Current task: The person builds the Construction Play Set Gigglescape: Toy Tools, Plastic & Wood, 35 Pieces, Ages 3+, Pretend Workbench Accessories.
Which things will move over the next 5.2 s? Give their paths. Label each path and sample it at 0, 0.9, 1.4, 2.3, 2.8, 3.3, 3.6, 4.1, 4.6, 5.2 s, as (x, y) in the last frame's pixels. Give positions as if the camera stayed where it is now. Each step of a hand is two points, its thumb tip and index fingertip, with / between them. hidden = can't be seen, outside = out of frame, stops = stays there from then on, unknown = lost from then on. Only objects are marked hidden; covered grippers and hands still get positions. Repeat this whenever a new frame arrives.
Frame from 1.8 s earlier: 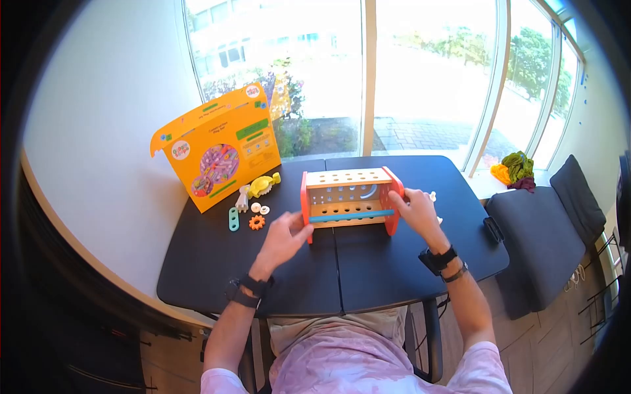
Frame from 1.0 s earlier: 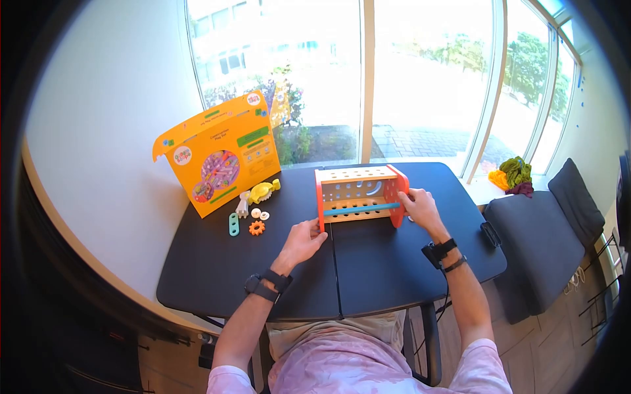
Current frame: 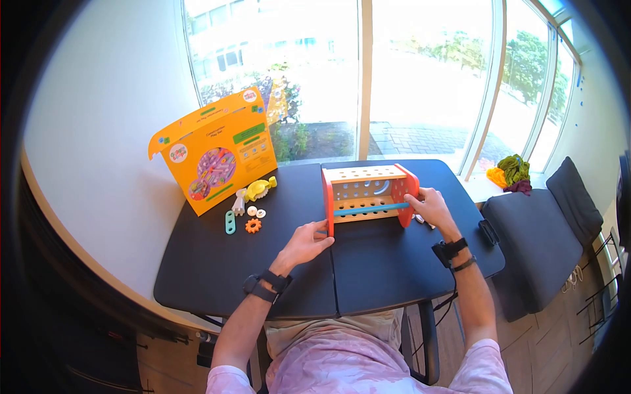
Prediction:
gray toy wrench: hidden hidden hidden (421, 218) (421, 218) (421, 218) (421, 218) (421, 218) (421, 218) (432, 202)
left hand: (332, 240)/(330, 220) (330, 243)/(330, 223) (326, 241)/(328, 226) (325, 240)/(326, 222) (300, 238)/(300, 225) (299, 240)/(300, 230) (300, 242)/(301, 233) (301, 245)/(302, 235) (292, 247)/(292, 237) (260, 214)/(259, 211)
right hand: (408, 197)/(412, 198) (410, 201)/(409, 198) (409, 200)/(408, 198) (417, 205)/(412, 199) (420, 206)/(420, 204) (403, 205)/(404, 195) (402, 206)/(404, 198) (408, 207)/(413, 197) (413, 210)/(420, 205) (426, 196)/(434, 198)

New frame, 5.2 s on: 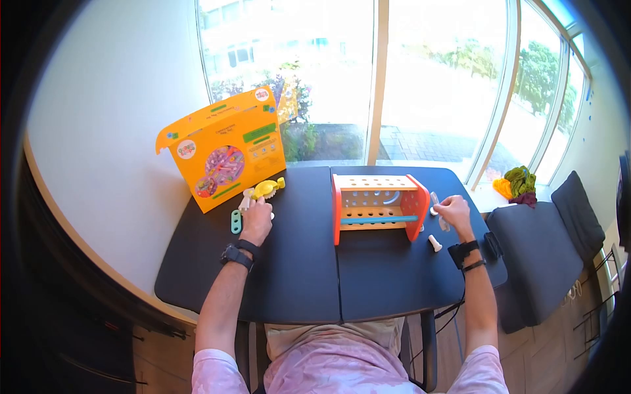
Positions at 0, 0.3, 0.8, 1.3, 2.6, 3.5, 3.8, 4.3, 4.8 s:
gray toy wrench: (441, 215) (425, 239) (382, 283) (363, 266) (352, 267) (342, 274) (345, 272) (355, 264) (367, 247)
white toy nut: (271, 216) (293, 236) (313, 266) (319, 254) (334, 265) (333, 249) (337, 248) (347, 241) (362, 225)
white toy bolt: (260, 211) (260, 211) (260, 211) (260, 211) (260, 211) (260, 211) (260, 211) (273, 213) (286, 215)
left hand: (267, 216)/(266, 214) (294, 236)/(290, 231) (315, 268)/(311, 261) (321, 258)/(322, 250) (326, 258)/(335, 259) (329, 250)/(328, 255) (315, 233)/(315, 240) (261, 210)/(262, 206) (289, 216)/(285, 215)
right hand: (435, 207)/(442, 210) (432, 252)/(431, 243) (382, 272)/(390, 265) (371, 277)/(371, 265) (368, 271)/(360, 260) (351, 281)/(338, 278) (354, 277)/(340, 276) (364, 271)/(350, 269) (372, 254)/(362, 249)

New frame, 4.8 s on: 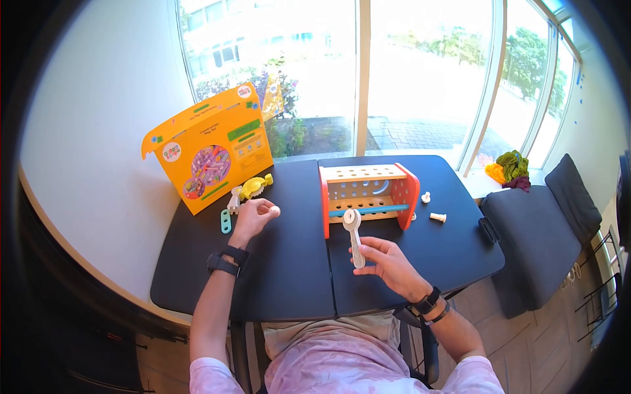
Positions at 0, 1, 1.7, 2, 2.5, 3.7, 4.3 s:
gray toy wrench: (355, 239) (339, 201) stops
white toy bolt: (274, 211) (303, 207) (317, 200) stops
left hand: (277, 212)/(273, 211) (300, 205)/(301, 201) (315, 201)/(317, 200) (314, 201)/(317, 201) (315, 198)/(317, 204) (316, 196)/(310, 188) (320, 198)/(312, 190)
right hand: (362, 246)/(351, 241) (336, 191)/(341, 201) stops

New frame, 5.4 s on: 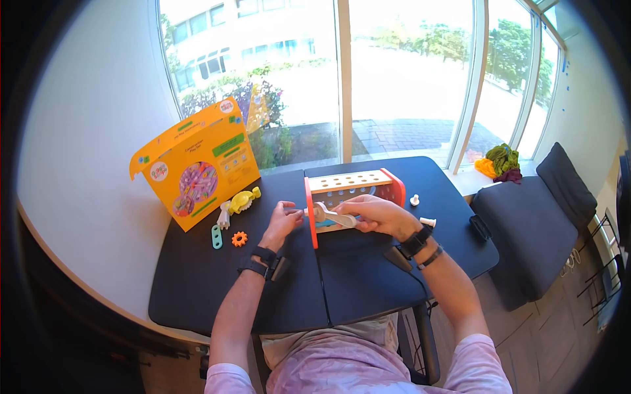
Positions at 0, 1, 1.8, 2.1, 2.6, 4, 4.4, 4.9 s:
wooden toy toolbox with red ends: (354, 199) (347, 202) (319, 212) stops
gray toy wrench: (335, 217) (400, 175) (373, 182) (326, 233) (321, 242) (322, 227) (329, 221) (327, 220)
dark gray toy nut: hidden hidden hidden (384, 204) hidden (378, 166) (346, 204) (343, 213)
left hand: (301, 210)/(295, 205) (295, 217)/(303, 201) (267, 219)/(269, 206) (323, 242)/(333, 231) (318, 242)/(329, 243) (319, 237)/(323, 221) (321, 239)/(326, 214) (314, 237)/(324, 216)
right hand: (341, 210)/(334, 216) (402, 179)/(395, 182) (375, 189)/(366, 186) (336, 233)/(326, 237) (371, 212)/(375, 221) (377, 170)/(376, 161) (359, 204)/(346, 194) (359, 206)/(347, 201)

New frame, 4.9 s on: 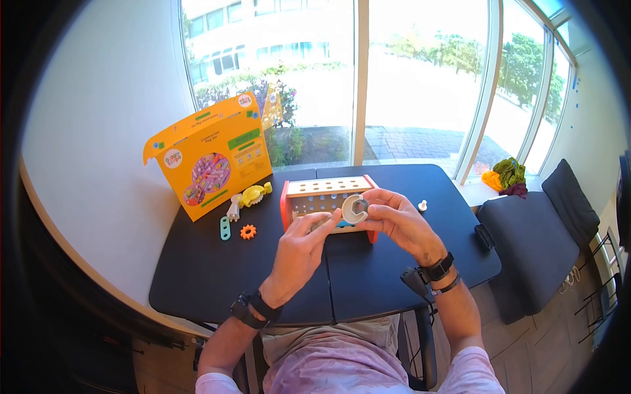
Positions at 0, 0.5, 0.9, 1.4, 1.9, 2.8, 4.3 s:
gray toy wrench: (341, 215) (355, 236) (348, 229) (343, 213) (345, 208) stops
dark gray toy nut: (359, 207) (359, 208) (346, 206) (342, 198) hidden hidden hidden
gray toy bolt: (401, 210) (401, 210) (401, 210) (401, 210) (382, 198) (340, 172) (339, 179)
left hand: (327, 231)/(339, 210) (348, 248)/(355, 226) (343, 236)/(352, 226) (338, 217)/(349, 213) (341, 207)/(351, 208) (340, 200)/(349, 199) (337, 203)/(346, 202)
right hand: (372, 204)/(361, 198) (362, 205)/(364, 204) (375, 190)/(376, 195) (400, 198)/(394, 191) (399, 208)/(394, 206) (339, 168)/(341, 166) (339, 176)/(341, 175)

